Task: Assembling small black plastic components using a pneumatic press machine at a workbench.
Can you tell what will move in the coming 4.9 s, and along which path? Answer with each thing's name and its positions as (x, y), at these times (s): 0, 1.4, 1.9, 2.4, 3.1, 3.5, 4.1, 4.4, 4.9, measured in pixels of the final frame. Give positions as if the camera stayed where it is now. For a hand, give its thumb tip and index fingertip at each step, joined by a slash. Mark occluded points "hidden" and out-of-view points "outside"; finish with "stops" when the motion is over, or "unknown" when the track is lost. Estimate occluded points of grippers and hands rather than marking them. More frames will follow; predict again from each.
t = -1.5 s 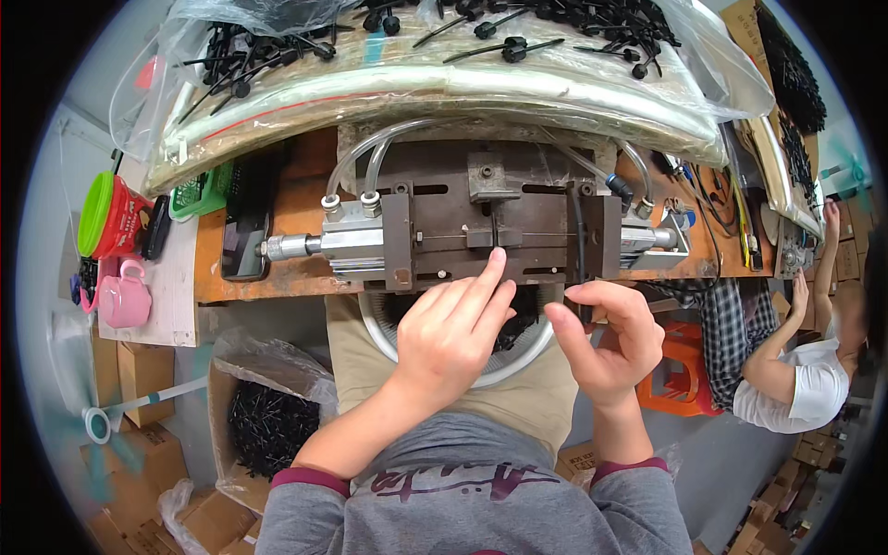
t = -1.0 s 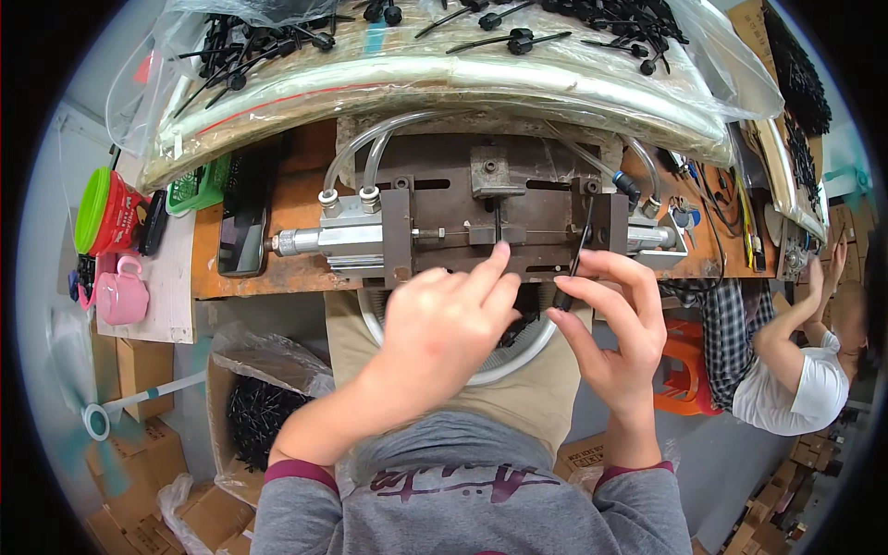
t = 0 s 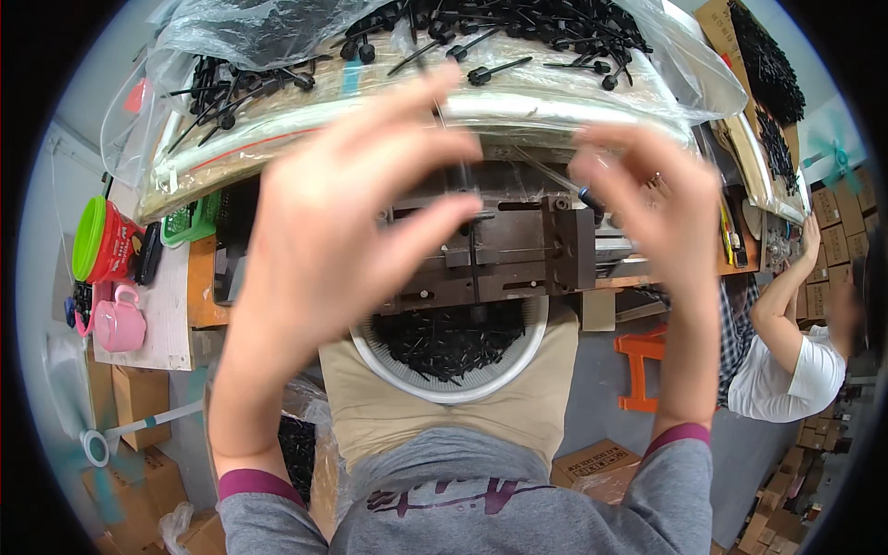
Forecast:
bunch of black plastic stems: hidden (560, 75) (611, 178) (639, 110) (623, 249) (584, 313) (541, 340) (528, 330) (573, 314)
black plastic stem with cap: hidden hidden (486, 289) (479, 255) (456, 275) hidden hidden hidden hidden
left hand: (443, 197)/(459, 149) (451, 243)/(448, 188) (479, 337)/(477, 312) (482, 334)/(479, 303) (358, 302)/(355, 320) (259, 232)/(212, 228) (318, 294)/(300, 285) (493, 398)/(505, 365) (492, 352)/(485, 323)
right hand: (584, 176)/(589, 142) (533, 68)/(522, 75) (582, 174)/(557, 172) (616, 97)/(599, 95) (598, 267)/(577, 258) (562, 337)/(546, 320) (516, 359)/(507, 355) (495, 393)/(500, 391) (554, 320)/(538, 312)

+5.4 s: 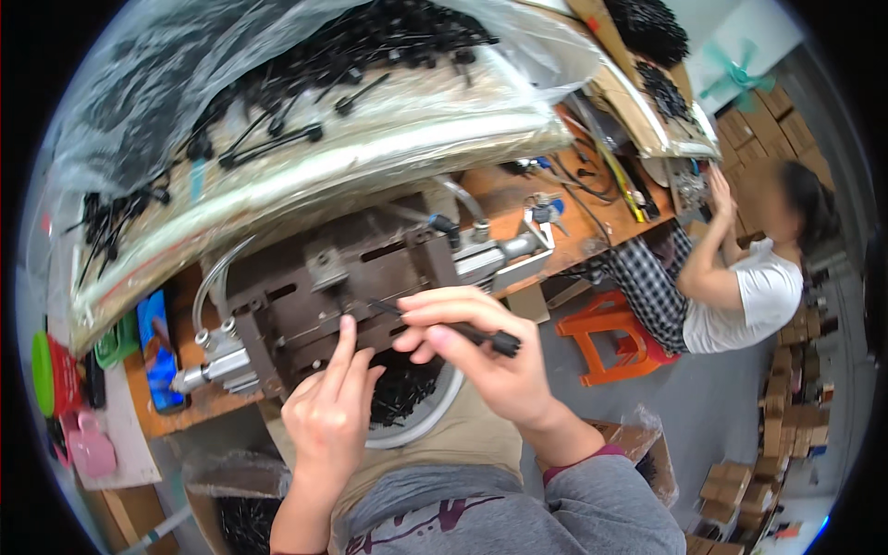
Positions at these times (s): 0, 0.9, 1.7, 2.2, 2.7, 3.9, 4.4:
bunch of black plastic stems: (469, 330) (418, 375) (457, 322) (383, 327) (347, 299) hidden hidden
black plastic stem with cap: hidden (356, 351) (353, 297) (362, 336) hidden hidden hidden
black plastic stem with cap: (277, 142) (277, 142) (277, 142) (305, 142) (303, 132) (401, 307) (354, 295)
left hand: (372, 375)/(361, 356) (399, 392)/(374, 364) (371, 379)/(368, 355) (301, 179)/(287, 163) (316, 151)/(296, 144) (320, 282)/(299, 246) (260, 152)/(260, 140)
right hand: (435, 331)/(407, 316) (401, 356)/(373, 318) (433, 369)/(464, 309) (400, 378)/(397, 361) (378, 375)/(376, 355) (412, 358)/(399, 336) (394, 370)/(377, 353)

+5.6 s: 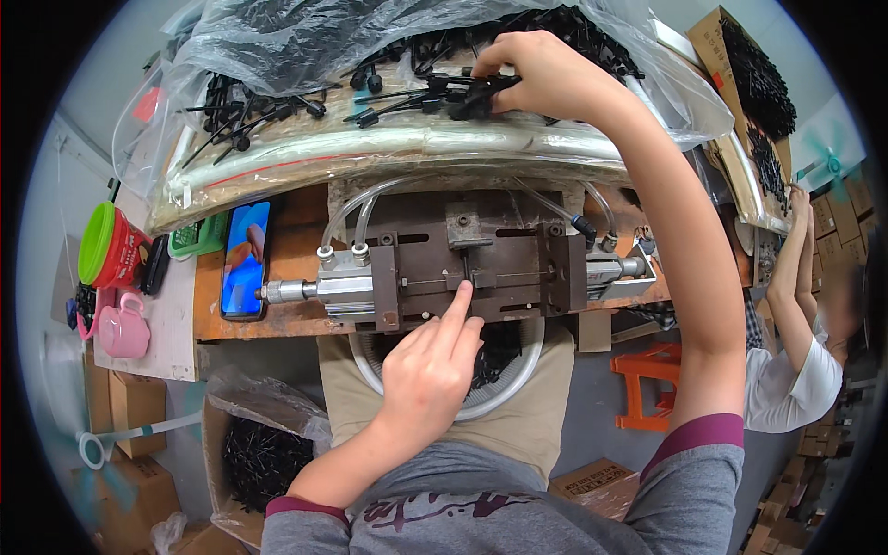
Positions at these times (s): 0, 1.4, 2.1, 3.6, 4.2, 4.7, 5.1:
bunch of black plastic stems: (483, 92) (580, 243) (557, 294) hidden hidden hidden hidden
black plastic stem with cap: hidden (481, 352) (472, 267) hidden hidden hidden hidden
bunch of black plastic stems: hidden hidden hidden hidden (509, 40) (601, 42) (598, 129)
left hand: (472, 347)/(471, 326) (486, 400)/(481, 361) (481, 344)/(478, 317) (477, 354)/(476, 330) (473, 343)/(474, 321) (513, 379)/(505, 328) (482, 258)/(454, 176)
right hand: (500, 97)/(480, 68) (569, 260)/(557, 223) (540, 316)/(534, 300) (552, 114)/(559, 77) (486, 66)/(509, 57) (589, 33)/(568, 37) (533, 138)/(539, 124)

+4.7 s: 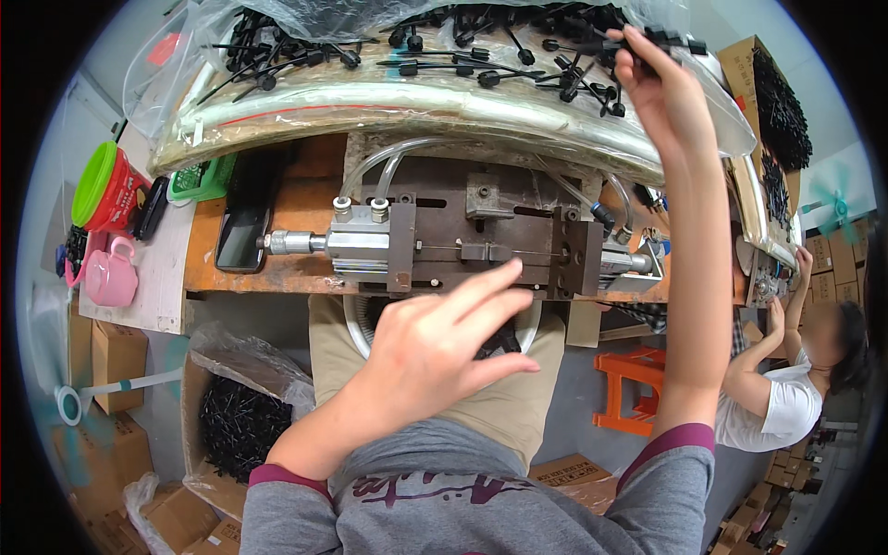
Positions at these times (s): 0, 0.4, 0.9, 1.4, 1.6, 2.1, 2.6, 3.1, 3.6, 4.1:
bunch of black plastic stems: (645, 44) (640, 123) (543, 285) (575, 269) (631, 233) (608, 270) (601, 268) (578, 295) (567, 282) (569, 290)
black plastic stem with cap: hidden hidden hidden (480, 217) (489, 259) (487, 240) hidden hidden hidden hidden
black plastic stem with cap: hidden hidden hidden hidden hidden hidden (497, 275) (486, 244) hidden hidden
black plastic stem with cap: hidden hidden hidden hidden hidden hidden hidden hidden (490, 264) (486, 242)
left hand: (518, 358)/(518, 304) (511, 228)/(501, 139) (513, 309)/(519, 254) (483, 291)/(495, 253) (489, 336)/(493, 307) (480, 321)/(483, 298) (491, 347)/(497, 320) (477, 320)/(482, 293) (482, 334)/(492, 304) (478, 315)/(482, 292)
right hand: (635, 34)/(613, 33) (575, 120)/(582, 107) (540, 252)/(533, 223) (575, 234)/(568, 200) (619, 184)/(626, 163) (600, 223)/(603, 201) (584, 235)/(587, 213) (575, 258)/(581, 248) (563, 277)/(559, 246) (555, 288)/(564, 273)

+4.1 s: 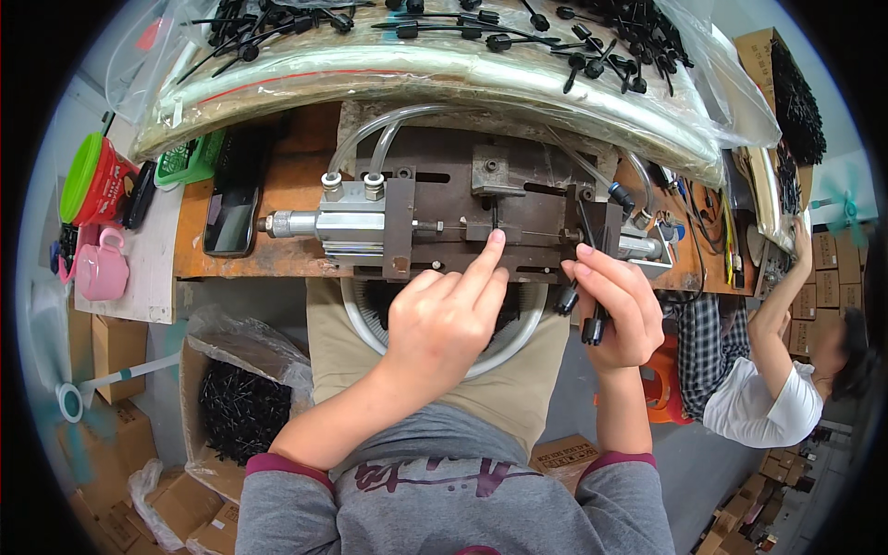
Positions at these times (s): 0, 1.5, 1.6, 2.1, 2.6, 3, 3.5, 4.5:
bunch of black plastic stems: (586, 277) (569, 200) (577, 207) (615, 263) (493, 220) (497, 240) hidden hidden
black plastic stem with cap: hidden (507, 240) (495, 235) (496, 218) hidden hidden hidden hidden
black plastic stem with cap: hidden hidden hidden hidden (433, 26) (457, 60) (484, 234) (493, 219)
bunch of black plastic stems: hidden hidden hidden hidden hidden hidden (564, 51) (613, 18)
left hand: (485, 300)/(490, 275) (494, 326)/(500, 304) (486, 316)/(489, 299) (480, 300)/(481, 288) (406, 36)/(407, 18) (434, 96)/(442, 50) (477, 322)/(482, 299) (484, 310)/(489, 289)
right hand: (570, 274)/(582, 259) (571, 250)/(562, 218) (575, 249)/(569, 220) (589, 282)/(632, 230) (495, 306)/(493, 288) (508, 287)/(524, 252) (597, 70)/(583, 35) (585, 35)/(589, 25)

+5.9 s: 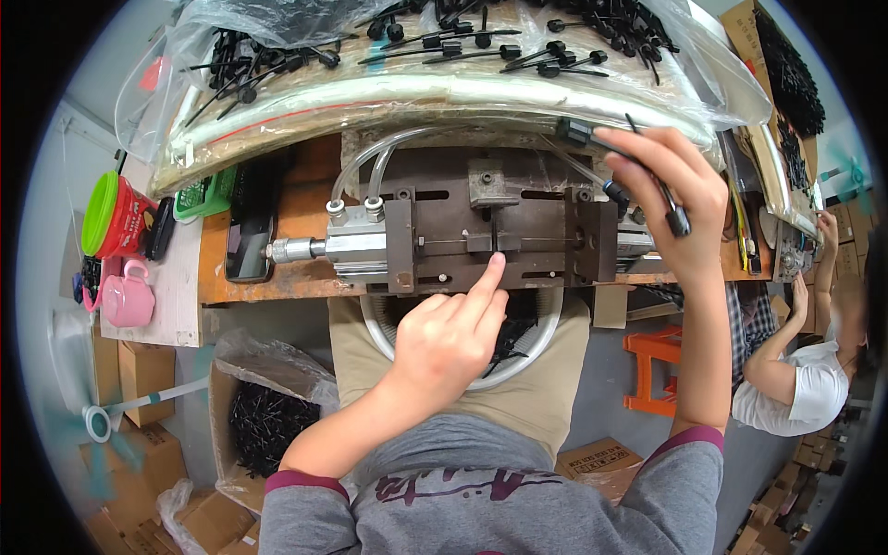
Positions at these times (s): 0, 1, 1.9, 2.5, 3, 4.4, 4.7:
bunch of black plastic stems: (638, 166) (621, 286) hidden hidden hidden hidden hidden
black plastic stem with cap: hidden hidden (500, 258) (497, 227) hidden hidden hidden
bunch of black plastic stems: hidden hidden hidden (615, 51) (558, 256) (614, 247) (578, 295)
black plastic stem with cap: hidden hidden hidden hidden (524, 243) (497, 237) (498, 229)
left hand: (494, 321)/(495, 299) (498, 329)/(494, 303) (495, 329)/(505, 297) (496, 308)/(494, 288) (520, 309)/(517, 272) (498, 319)/(500, 293) (502, 314)/(506, 285)
right hand: (609, 160)/(606, 131) (593, 238)/(606, 208) (597, 111)/(564, 65) (601, 56)/(588, 40) (521, 259)/(520, 288) (626, 238)/(624, 212) (602, 231)/(596, 238)

